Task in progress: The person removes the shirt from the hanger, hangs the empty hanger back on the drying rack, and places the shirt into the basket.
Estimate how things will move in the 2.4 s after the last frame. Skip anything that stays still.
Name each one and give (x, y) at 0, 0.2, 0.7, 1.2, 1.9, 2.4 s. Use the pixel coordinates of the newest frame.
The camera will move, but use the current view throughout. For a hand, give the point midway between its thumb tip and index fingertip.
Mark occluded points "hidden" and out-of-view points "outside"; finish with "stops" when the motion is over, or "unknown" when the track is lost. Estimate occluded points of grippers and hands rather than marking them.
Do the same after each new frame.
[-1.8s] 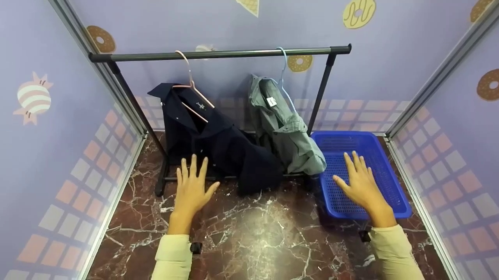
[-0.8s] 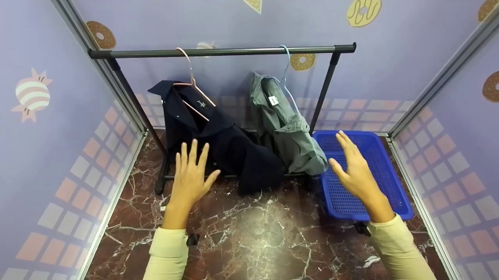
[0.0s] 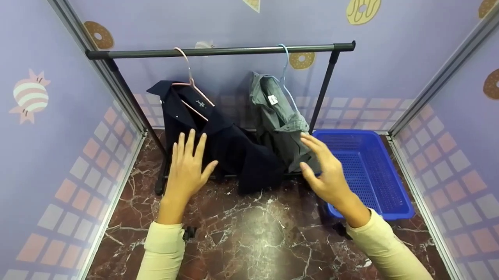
left hand: (208, 145) (206, 141) (195, 131) (191, 124) (184, 121) (183, 121)
right hand: (298, 147) (285, 146) (261, 134) (239, 121) (219, 112) (221, 114)

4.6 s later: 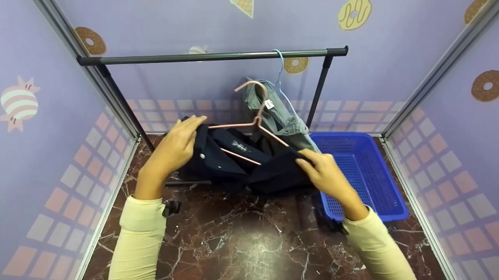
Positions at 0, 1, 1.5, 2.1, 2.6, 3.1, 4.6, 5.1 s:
pink hanger: hidden (291, 163) (294, 166) (292, 168) (291, 167) (288, 167) (280, 167) (275, 167)

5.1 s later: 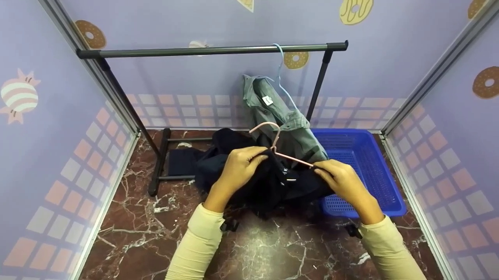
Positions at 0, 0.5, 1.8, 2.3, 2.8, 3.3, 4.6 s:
pink hanger: (273, 162) (263, 158) (250, 151) (258, 153) (260, 155) (262, 156) (269, 159)
left hand: (266, 150) (256, 147) (243, 139) (250, 141) (253, 143) (254, 144) (261, 146)
right hand: (312, 166) (317, 165) (313, 170) (294, 183) (287, 188) (305, 176) (297, 175)

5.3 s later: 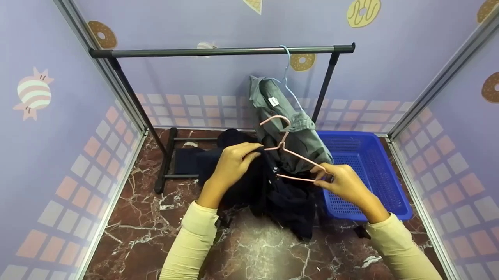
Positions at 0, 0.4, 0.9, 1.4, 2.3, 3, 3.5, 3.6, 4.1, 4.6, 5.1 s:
pink hanger: (279, 157) (288, 155) (300, 156) (315, 154) (298, 153) (299, 152) (299, 151) (299, 152) (299, 152) (298, 153) (293, 154)
left hand: (259, 146) (251, 146) (244, 146) (236, 148) (268, 170) (269, 172) (247, 158) (241, 152) (211, 122) (189, 82) (170, 55)
right hand: (310, 175) (319, 174) (330, 175) (342, 176) (324, 177) (322, 179) stops

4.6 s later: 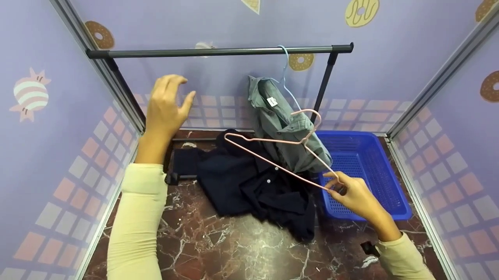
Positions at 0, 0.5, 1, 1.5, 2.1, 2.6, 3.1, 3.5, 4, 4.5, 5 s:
pink hanger: (296, 153) (292, 155) (279, 154) (264, 138) (234, 102) (205, 85) (194, 92) (194, 95) stops
left hand: (187, 83) (167, 55) (161, 50) (160, 49) (159, 49) (159, 49) (159, 50) (160, 51) (164, 51) (187, 62) (230, 96)
right hand: (322, 180) (319, 182) (310, 181) (294, 168) (268, 139) (243, 120) (233, 121) (232, 128) (245, 138) (263, 145) (273, 157)

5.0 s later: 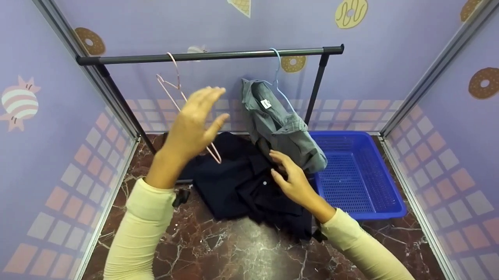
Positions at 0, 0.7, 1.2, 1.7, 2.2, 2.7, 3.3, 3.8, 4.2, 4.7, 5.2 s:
navy blue shirt: (249, 190) (249, 190) (249, 190) (249, 190) (249, 190) (249, 187) (252, 188) (256, 188) (260, 189) (264, 194) (265, 196)
left hand: (224, 100) (256, 148) (253, 157) (234, 151) (213, 149) (205, 151) (222, 149) (238, 156) (250, 165) (261, 179) (262, 182)
right hand: (268, 159) (272, 181) (274, 190) (277, 192) (280, 192) (284, 189) (285, 186) (282, 186) (279, 185) (276, 185) (272, 189)

